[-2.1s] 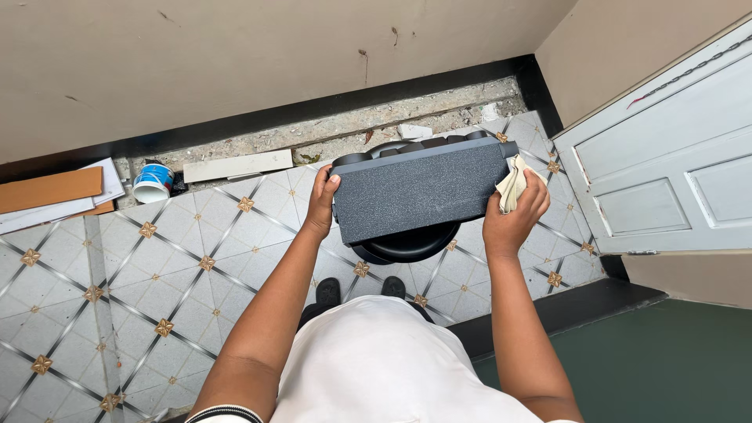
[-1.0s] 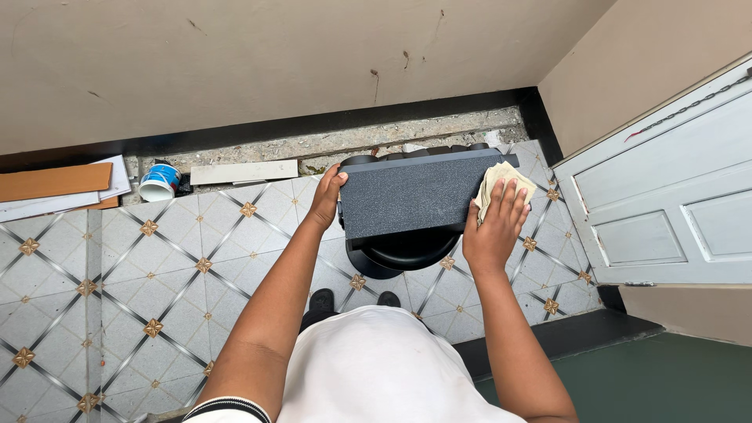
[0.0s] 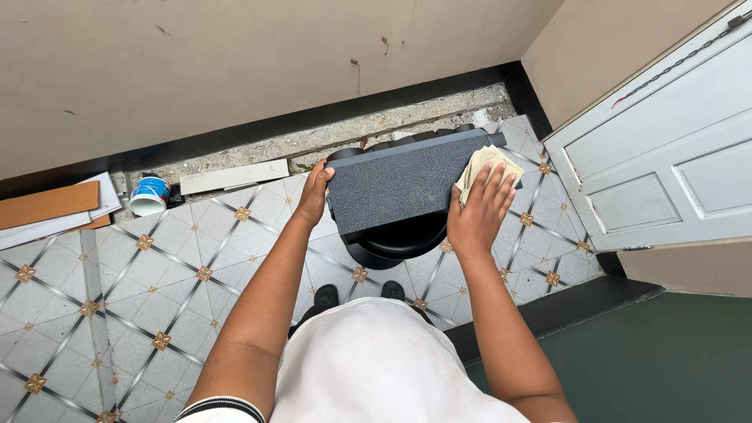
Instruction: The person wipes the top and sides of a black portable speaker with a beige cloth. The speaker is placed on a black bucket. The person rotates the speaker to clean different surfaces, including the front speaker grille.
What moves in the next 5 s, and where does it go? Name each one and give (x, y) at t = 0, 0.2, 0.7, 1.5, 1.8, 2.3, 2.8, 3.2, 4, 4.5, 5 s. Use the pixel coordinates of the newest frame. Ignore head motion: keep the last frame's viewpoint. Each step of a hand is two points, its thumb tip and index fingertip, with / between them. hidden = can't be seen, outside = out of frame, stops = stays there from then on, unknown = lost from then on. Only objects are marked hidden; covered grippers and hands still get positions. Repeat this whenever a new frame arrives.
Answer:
black portable speaker: (416, 182) (415, 182) (419, 179) (420, 179) (422, 174) (431, 170) (437, 175) (440, 176) (439, 185) (438, 182) (432, 184)
beige cloth: (488, 172) (486, 172) (392, 202) (496, 178) (462, 185) (421, 193) (497, 167) (449, 183) (509, 175) (427, 203) (510, 174)
left hand: (332, 171)/(340, 160) (331, 168)/(339, 158) (332, 166)/(339, 156) (338, 169)/(342, 156) (337, 169)/(340, 155) (372, 148)/(372, 121) (397, 160)/(394, 142) (401, 162)/(395, 145) (399, 165)/(395, 151) (394, 163)/(394, 150) (390, 166)/(394, 153)
right hand: (454, 187)/(490, 165) (450, 184)/(489, 165) (363, 234)/(388, 193) (462, 184)/(506, 174) (426, 201)/(465, 178) (389, 222)/(417, 184) (466, 184)/(496, 158) (416, 208)/(446, 176) (475, 189)/(505, 168) (393, 229)/(422, 196) (476, 185)/(509, 164)

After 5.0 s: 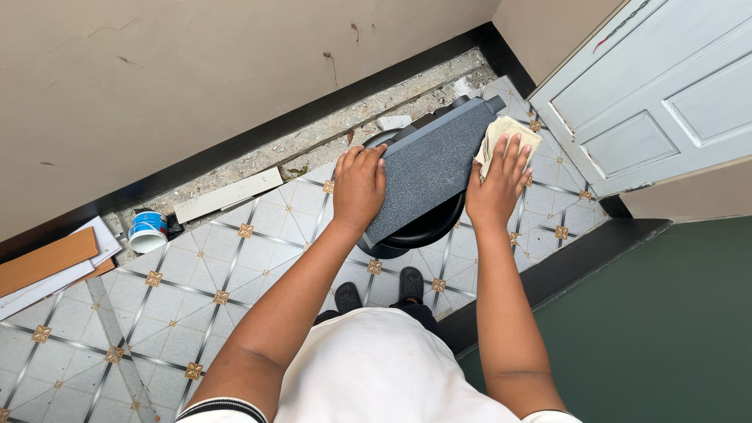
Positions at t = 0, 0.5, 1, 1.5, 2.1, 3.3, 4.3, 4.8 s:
black portable speaker: (429, 172) (433, 170) (437, 168) (435, 167) (426, 159) (414, 172) stops
beige cloth: (508, 143) (439, 181) (463, 171) (491, 153) (484, 145) (469, 132) (483, 178) (472, 137)
left hand: (383, 162)/(384, 148) (382, 161)/(384, 146) (396, 168)/(385, 146) (425, 204)/(382, 147) (426, 222)/(394, 160) (393, 150)/(368, 171) (397, 152)/(369, 159) (395, 150)/(369, 162)
right hand: (475, 162)/(504, 134) (408, 212)/(437, 177) (429, 196)/(464, 165) (458, 176)/(494, 147) (453, 173)/(487, 139) (440, 167)/(466, 129) (462, 195)/(493, 167) (440, 167)/(468, 128)

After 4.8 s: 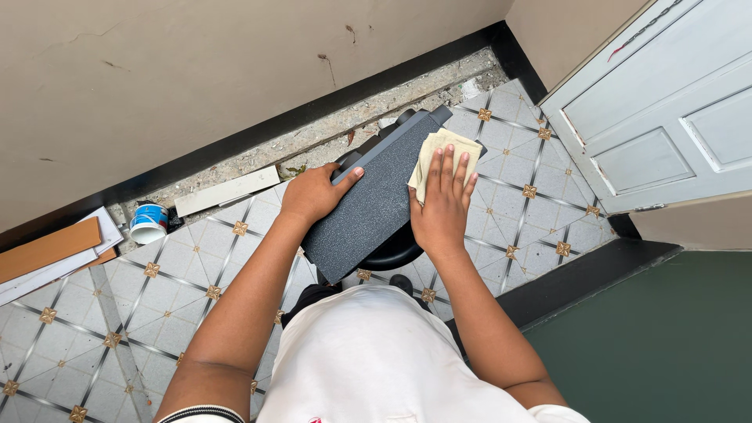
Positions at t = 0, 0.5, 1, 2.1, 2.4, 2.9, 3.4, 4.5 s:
beige cloth: (444, 160) (404, 195) (419, 139) (380, 154) (369, 202) (375, 212) (394, 207) (408, 239)
left hand: (363, 170)/(341, 177) (358, 168)/(341, 179) (341, 160)/(340, 178) (338, 160)/(339, 180) (344, 161)/(334, 175) (347, 161)/(332, 176) (351, 168)/(336, 172) (382, 188)/(369, 162)
right hand: (410, 188)/(440, 150) (379, 234)/(399, 187) (390, 173)/(416, 130) (360, 190)/(375, 147) (356, 245)/(362, 196) (358, 256)/(368, 209) (368, 244)/(387, 199) (412, 242)/(409, 221)

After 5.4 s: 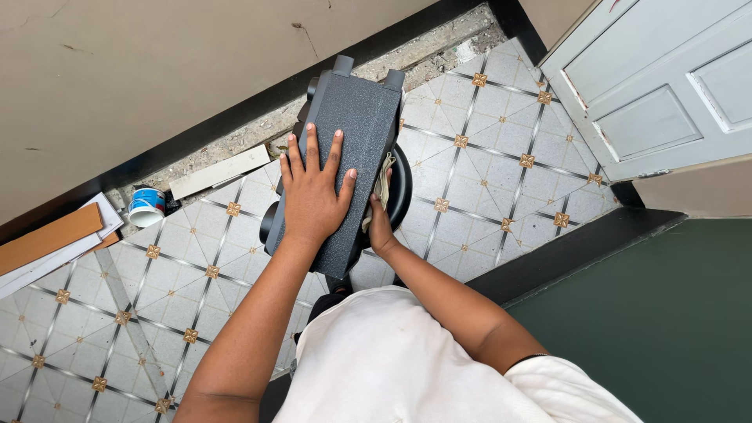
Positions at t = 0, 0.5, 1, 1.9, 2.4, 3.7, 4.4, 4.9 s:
beige cloth: (381, 188) (381, 166) (387, 156) (391, 151) (385, 177) (378, 200) (377, 210) (378, 198)
left hand: (352, 171)/(339, 135) (351, 171)/(343, 134) (356, 175)/(357, 142) stops
right hand: (374, 192)/(364, 178) (374, 180)/(368, 154) (381, 166)/(361, 158) (389, 156)/(368, 146) (383, 185)/(388, 164) (368, 220)/(383, 186) (372, 224)/(379, 195) (376, 204)/(354, 194)

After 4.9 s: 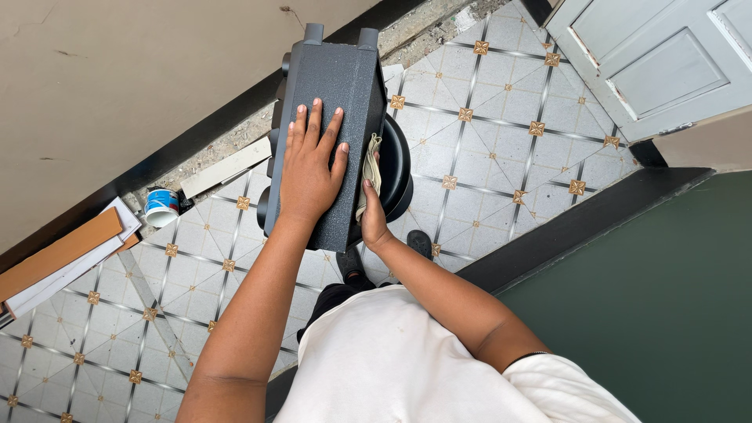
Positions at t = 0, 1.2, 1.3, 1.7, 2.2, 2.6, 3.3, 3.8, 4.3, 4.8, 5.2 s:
black portable speaker: (323, 145) (322, 141) (321, 142) (320, 140) (314, 138) (314, 138) (315, 135) (314, 136) (316, 137) (314, 135) (307, 136)
beige cloth: (370, 173) (372, 176) (379, 162) (373, 145) (382, 132) (375, 150) (377, 140) (391, 93) (376, 82) (360, 92) (347, 36)
left hand: (344, 144)/(340, 111) (344, 146)/(337, 108) (344, 147)/(338, 109) (344, 144)/(336, 110) (342, 142)/(333, 108) (341, 142)/(332, 107) (342, 139)/(332, 104) (343, 140)/(333, 106) (343, 139)/(334, 106) (330, 137)/(313, 97) (316, 136)/(296, 98)
right hand: (367, 179)/(346, 171) (365, 197)/(372, 166) (370, 178)/(368, 155) (367, 164)/(374, 129) (378, 140)/(358, 131) (368, 169)/(349, 155) (371, 157)/(351, 139) (394, 100)/(370, 93) (380, 101)/(369, 75) (358, 140)/(348, 92) (342, 85)/(335, 33)

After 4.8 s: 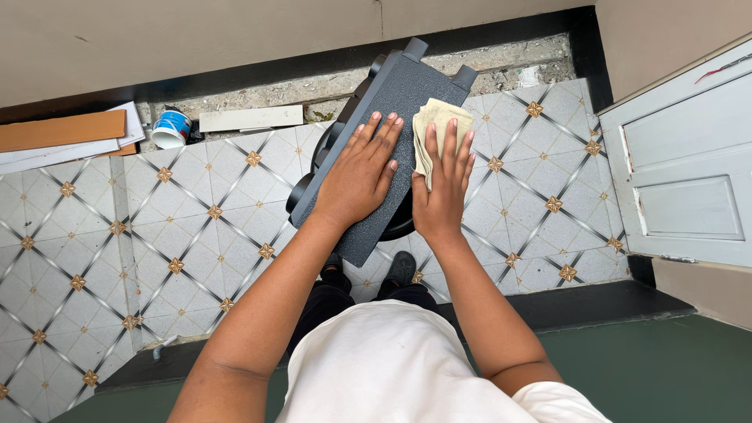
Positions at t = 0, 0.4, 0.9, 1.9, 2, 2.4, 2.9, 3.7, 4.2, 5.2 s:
black portable speaker: (382, 153) (377, 151) (390, 157) (404, 183) (407, 184) (404, 183) (399, 187) (400, 189) (400, 182) (415, 184)
beige cloth: (441, 134) (451, 78) (431, 156) (469, 146) (480, 130) (445, 185) (390, 261) (374, 232) (442, 201) (440, 182)
left hand: (396, 161)/(399, 120) (385, 154)/(385, 114) (383, 155)/(396, 129) (380, 174)/(411, 142) (383, 175)/(414, 145) (379, 177)/(407, 140) (389, 176)/(397, 134) (356, 163)/(390, 122) (384, 174)/(402, 138) (383, 169)/(378, 129)
right hand: (417, 173)/(429, 128) (423, 117)/(441, 70) (402, 192)/(421, 145) (437, 172)/(468, 132) (448, 154)/(477, 115) (416, 215)/(438, 173) (361, 293)/(381, 251) (341, 266)/(359, 219) (400, 224)/(441, 188) (412, 222)/(432, 172)

